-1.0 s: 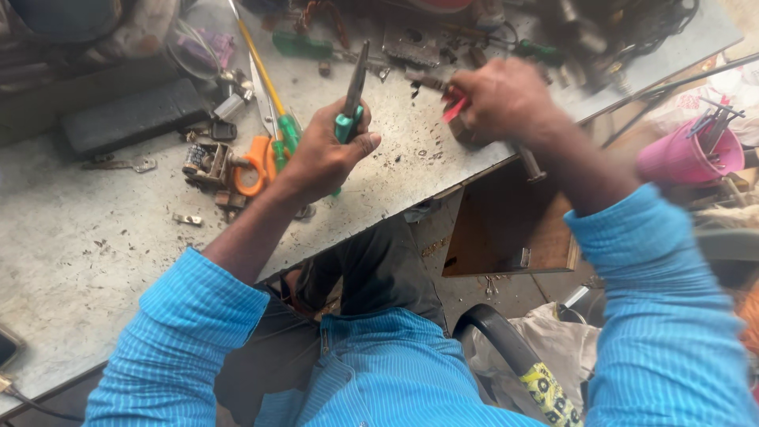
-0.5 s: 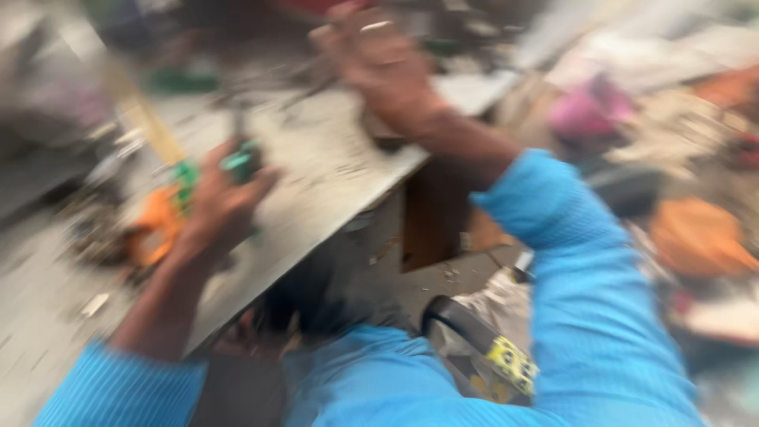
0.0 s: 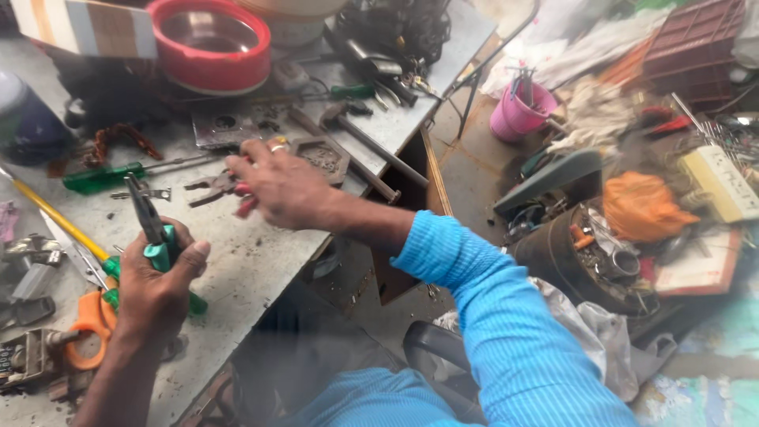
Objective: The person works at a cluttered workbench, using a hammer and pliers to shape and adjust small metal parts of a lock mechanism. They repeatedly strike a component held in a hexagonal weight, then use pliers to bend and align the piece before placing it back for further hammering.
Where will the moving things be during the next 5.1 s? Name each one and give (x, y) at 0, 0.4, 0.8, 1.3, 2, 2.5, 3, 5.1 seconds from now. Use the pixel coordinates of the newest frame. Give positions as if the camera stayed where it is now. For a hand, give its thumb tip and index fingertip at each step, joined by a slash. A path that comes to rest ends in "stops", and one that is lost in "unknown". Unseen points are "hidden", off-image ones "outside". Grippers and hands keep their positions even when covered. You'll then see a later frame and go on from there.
green-handled long-nose pliers: (155, 235) (154, 240) (178, 240) (188, 246) (154, 223) (156, 240) (158, 234) hidden
red-handled combination pliers: (228, 189) (221, 206) (243, 193) stops
small flat metal strip: (142, 195) (142, 195) (142, 195) (204, 202) (205, 219) (176, 239) (167, 245) hidden
left hand: (206, 246)/(190, 251) (202, 248)/(187, 252) (215, 259)/(204, 257) (211, 264)/(212, 251) (213, 227)/(190, 227) (213, 230)/(187, 232) (210, 232)/(189, 238) unknown
right hand: (237, 203)/(229, 159) (213, 194)/(231, 175) (213, 218)/(198, 182) (218, 227)/(212, 200) (254, 205)/(241, 207) (248, 219)/(238, 228) (235, 230)/(224, 221) (48, 316)/outside

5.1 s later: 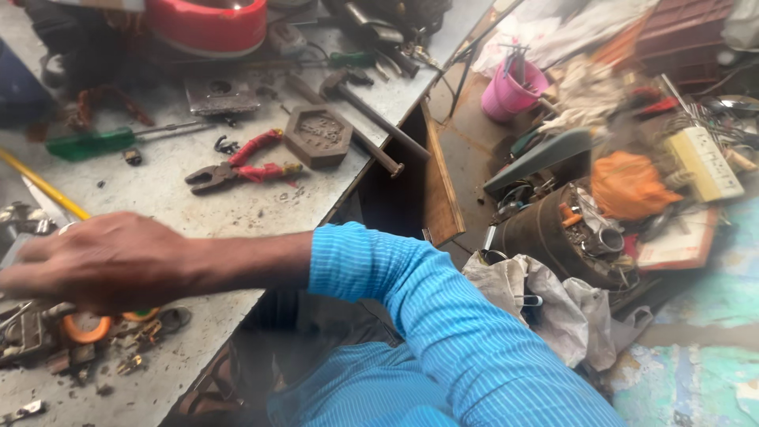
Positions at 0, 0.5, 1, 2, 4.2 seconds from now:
wooden cabinet door: (439, 184) (439, 184) (439, 184) (439, 184) (360, 197)

